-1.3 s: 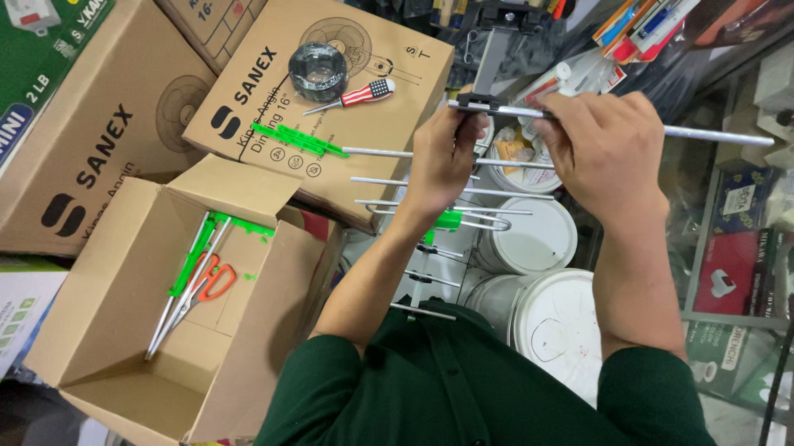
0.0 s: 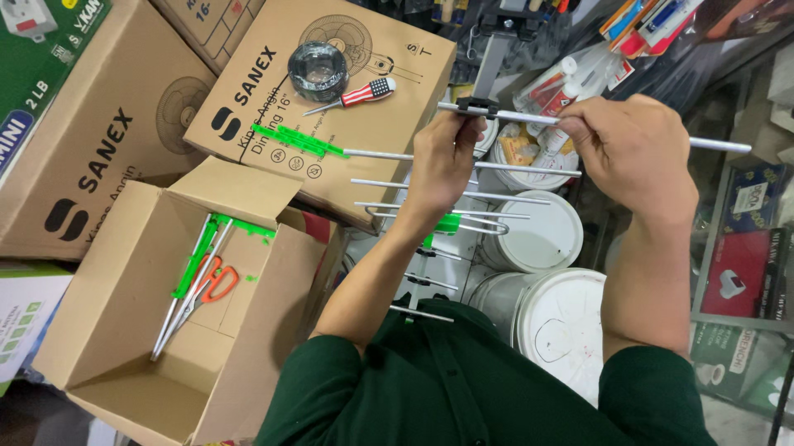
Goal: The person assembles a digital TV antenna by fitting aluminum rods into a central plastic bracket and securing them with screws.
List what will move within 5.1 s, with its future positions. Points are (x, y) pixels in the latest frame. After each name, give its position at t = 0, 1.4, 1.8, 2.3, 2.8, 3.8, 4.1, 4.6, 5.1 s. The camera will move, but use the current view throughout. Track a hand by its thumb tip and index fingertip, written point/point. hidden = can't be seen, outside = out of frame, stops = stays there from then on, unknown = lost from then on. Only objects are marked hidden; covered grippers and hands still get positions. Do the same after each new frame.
aluminum rod: (593, 126) (577, 130) (570, 126) (544, 127) (533, 125) (510, 125) (505, 122) (497, 118) (497, 120)
right hand: (559, 125)/(570, 122) (570, 127)/(584, 132) (572, 143)/(594, 125) (556, 130)/(561, 119) (561, 137)/(578, 131) (542, 123)/(551, 116) (552, 135)/(569, 130) (552, 144)/(566, 133) (553, 133)/(560, 133)

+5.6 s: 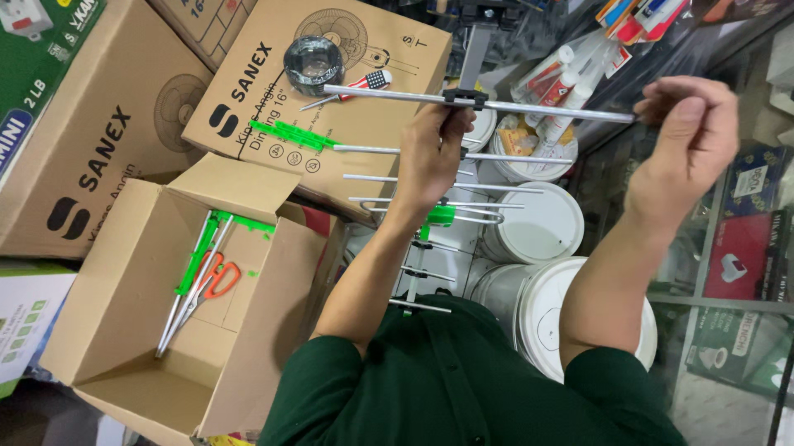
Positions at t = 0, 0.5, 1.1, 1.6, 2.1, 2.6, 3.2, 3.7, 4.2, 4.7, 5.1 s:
TV antenna with green junction box: (450, 185) (449, 186) (452, 186) (476, 193) (490, 177) (458, 187) (441, 206) (410, 217) (398, 205) (394, 196) (389, 176)
aluminum rod: (479, 104) (456, 104) (477, 105) (502, 111) (536, 80) (482, 61) (449, 79) (394, 106) (379, 103) (370, 98) (361, 78)
left hand: (463, 112)/(468, 104) (462, 110)/(462, 107) (471, 115)/(476, 109) (505, 122)/(506, 112) (490, 171)/(482, 135) (356, 231)/(357, 229) (384, 251)/(395, 236) (366, 253)/(411, 237) (360, 234)/(409, 225) (348, 224)/(404, 216) (339, 208)/(400, 198)
right hand: (692, 94)/(662, 91) (610, 104)/(604, 115) (608, 175)/(592, 173) (480, 171)/(483, 155) (494, 155)/(512, 135) (449, 155)/(474, 140) (428, 172)/(449, 157) (394, 185)/(405, 170) (382, 176)/(393, 152) (415, 206)/(412, 167) (481, 234)/(458, 220)

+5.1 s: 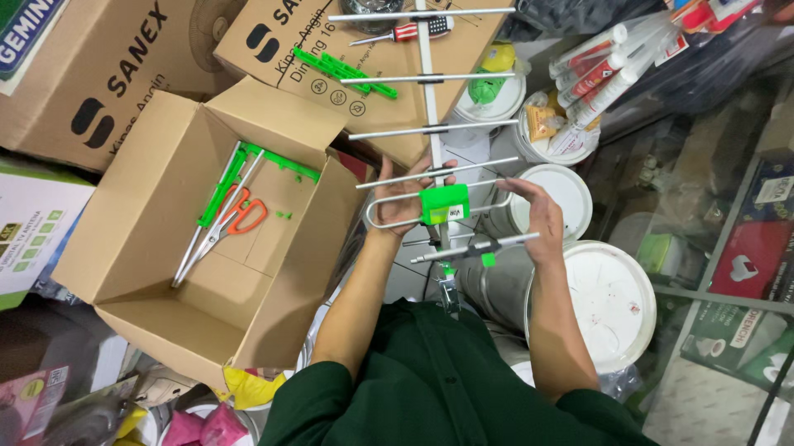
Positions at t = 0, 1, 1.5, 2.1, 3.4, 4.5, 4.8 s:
TV antenna with green junction box: (434, 129) (418, 94) (410, 97) (413, 94) (410, 101) stops
aluminum rod: (422, 14) (412, 8) (408, 37) (414, 38) (408, 6) stops
aluminum rod: (220, 217) (220, 217) (220, 217) (220, 217) (220, 217) (203, 241) (223, 232)
left hand: (380, 157)/(443, 154) (364, 163)/(402, 157) (400, 205)/(401, 192) (413, 205)/(411, 185) (387, 237)/(388, 225) (171, 352)/(160, 325) (178, 340)/(160, 314)
right hand: (536, 197)/(507, 182) (475, 166)/(468, 161) (448, 160)/(441, 160) (454, 167)/(436, 170) (482, 226)/(501, 198) (202, 267)/(192, 261) (213, 263)/(218, 257)

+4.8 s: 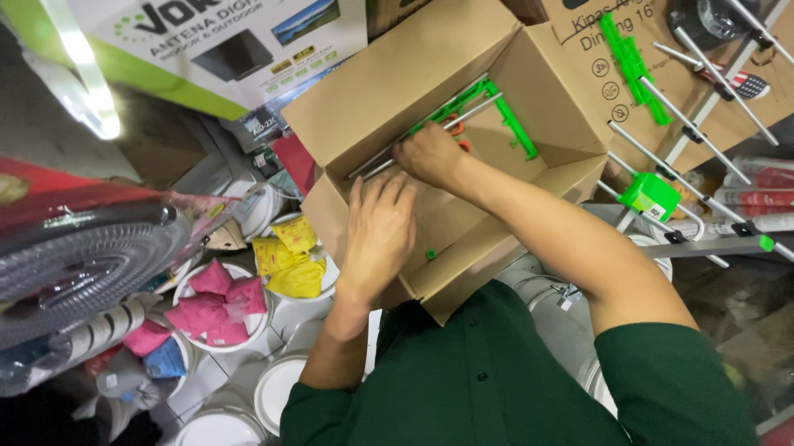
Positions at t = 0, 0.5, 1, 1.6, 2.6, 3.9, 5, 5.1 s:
aluminum rod: (428, 136) (452, 121) (734, 239) outside outside outside outside outside
left hand: (407, 215)/(410, 183) (427, 200)/(436, 177) (652, 281)/(683, 271) outside outside (769, 4)/outside (763, 5)/(744, 1) (762, 6)/(744, 1)
right hand: (407, 159)/(412, 156) (439, 133)/(445, 118) (730, 247)/(755, 223) outside outside outside outside/(755, 4) outside/(755, 8)

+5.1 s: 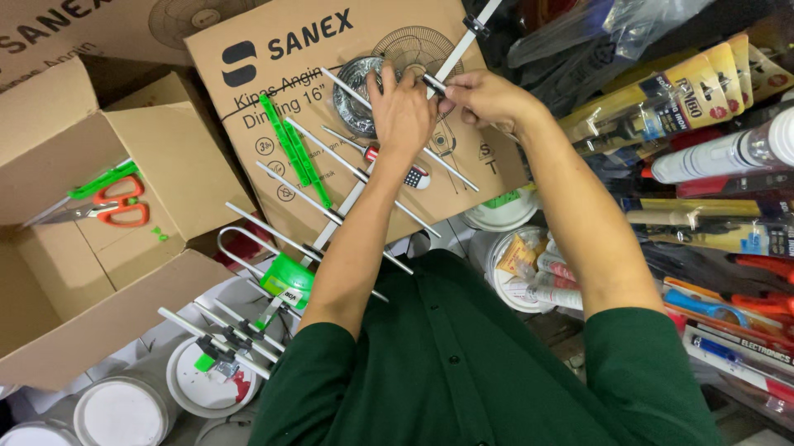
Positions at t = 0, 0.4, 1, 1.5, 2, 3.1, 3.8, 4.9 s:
aluminum rod: (505, 131) (501, 131) (495, 135) (483, 124) (485, 127) (454, 101) (442, 86) (427, 76)
right hand: (449, 93)/(442, 98) (447, 96)/(446, 100) (473, 121)/(477, 119) (463, 102)/(458, 115) (478, 125)/(484, 123) (466, 120)/(471, 113) (460, 98)/(459, 109) (494, 122)/(492, 109)

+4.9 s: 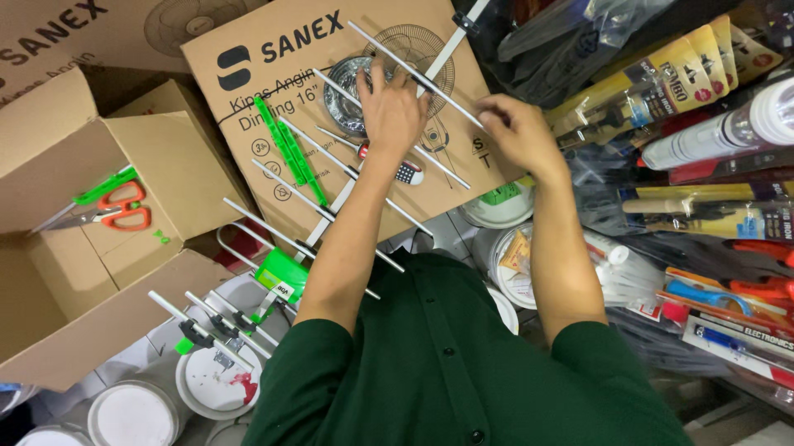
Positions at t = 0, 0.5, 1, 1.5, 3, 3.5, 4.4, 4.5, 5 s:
aluminum rod: (417, 76) (417, 74) (418, 71) (405, 88) stops
left hand: (427, 97)/(415, 84) (428, 97)/(412, 78) (426, 98)/(410, 76) (449, 176)/(433, 145) outside outside outside outside outside
right hand: (484, 117)/(481, 105) (477, 127)/(477, 115) (481, 131)/(483, 105) (465, 171)/(466, 140) outside/(153, 426) outside outside outside (1, 245)/(3, 236)

